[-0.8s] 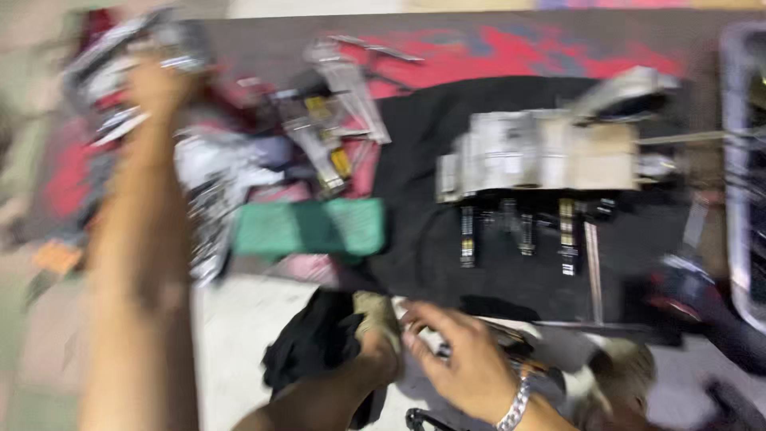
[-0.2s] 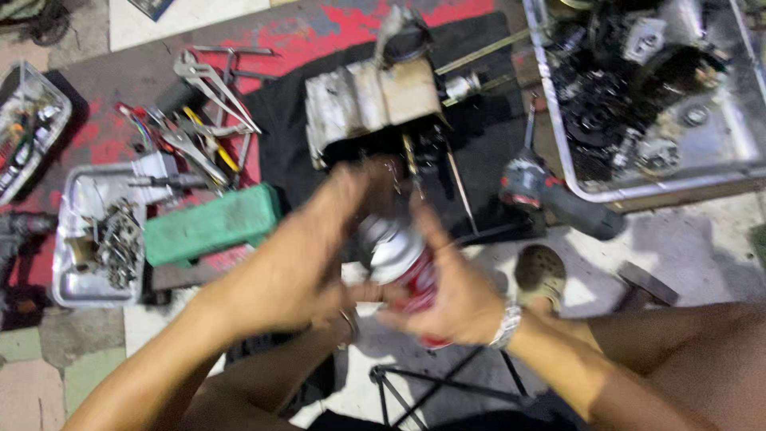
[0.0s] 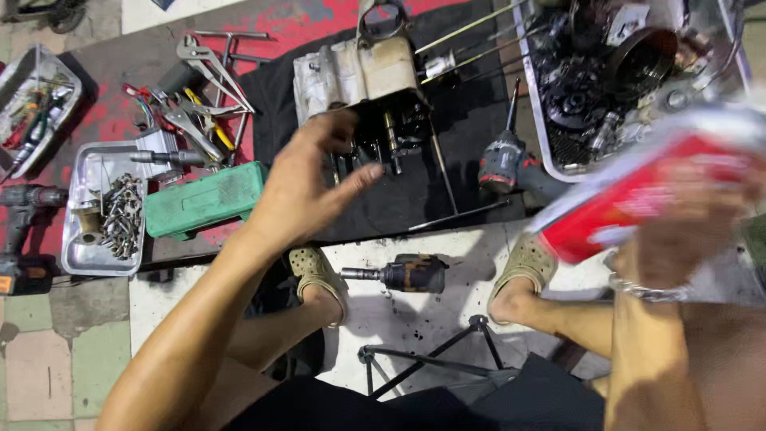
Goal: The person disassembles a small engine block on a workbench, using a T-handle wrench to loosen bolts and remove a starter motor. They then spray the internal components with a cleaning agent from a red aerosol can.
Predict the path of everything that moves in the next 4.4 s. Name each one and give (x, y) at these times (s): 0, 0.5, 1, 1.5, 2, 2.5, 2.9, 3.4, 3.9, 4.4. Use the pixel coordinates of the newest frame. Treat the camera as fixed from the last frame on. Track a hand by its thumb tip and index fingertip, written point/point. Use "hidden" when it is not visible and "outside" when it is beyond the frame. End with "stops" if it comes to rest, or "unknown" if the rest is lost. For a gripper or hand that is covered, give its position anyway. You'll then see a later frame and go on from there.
red aerosol can with straw: (634, 192) (464, 208) (447, 194) (446, 194) (448, 194) (448, 196) (461, 196) (540, 184) (504, 132) (519, 122)
small metal engine block: (359, 84) (359, 84) (359, 84) (359, 84) (359, 84) (359, 84) (359, 84) (359, 84) (353, 82) (357, 121)
left hand: (382, 171)/(353, 115) (445, 210)/(434, 198) (428, 263)/(414, 228) (425, 267)/(414, 228) (425, 269)/(411, 235) (424, 274)/(410, 240) (411, 253)/(393, 224) (430, 129)/(437, 133) (344, 49)/(363, 44) (363, 93)/(376, 78)
right hand: (505, 191)/(575, 142) (444, 196)/(501, 167) (438, 175)/(497, 159) (439, 175)/(497, 159) (439, 175)/(497, 160) (438, 177)/(495, 160) (455, 176)/(516, 160) (515, 165)/(573, 95) (486, 129)/(550, 66) (511, 109)/(593, 49)

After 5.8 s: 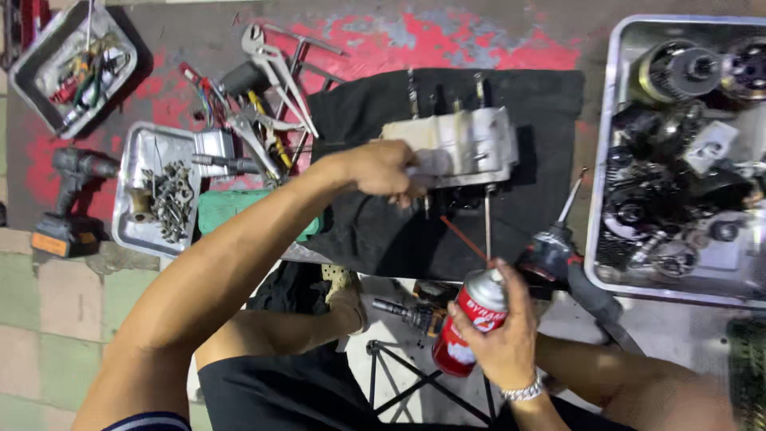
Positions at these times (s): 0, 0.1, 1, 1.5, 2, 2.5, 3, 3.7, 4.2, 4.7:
red aerosol can with straw: (470, 323) (467, 321) (531, 366) (495, 355) (380, 262) (380, 255) stops
small metal engine block: (452, 150) (458, 143) (433, 163) stops
long T-handle wrench: (488, 227) (488, 227) (497, 220) (516, 186) stops
left hand: (419, 193)/(411, 189) (424, 196)/(417, 176) (509, 237)/(495, 227) (494, 231)/(487, 216) (369, 225)/(377, 222) (365, 222)/(372, 217) stops
right hand: (453, 308)/(503, 262) (448, 309)/(497, 264) (524, 340)/(604, 341) (481, 339)/(549, 332) (365, 254)/(403, 234) (363, 246)/(400, 225) (361, 244)/(397, 223) (362, 246)/(395, 225) stops

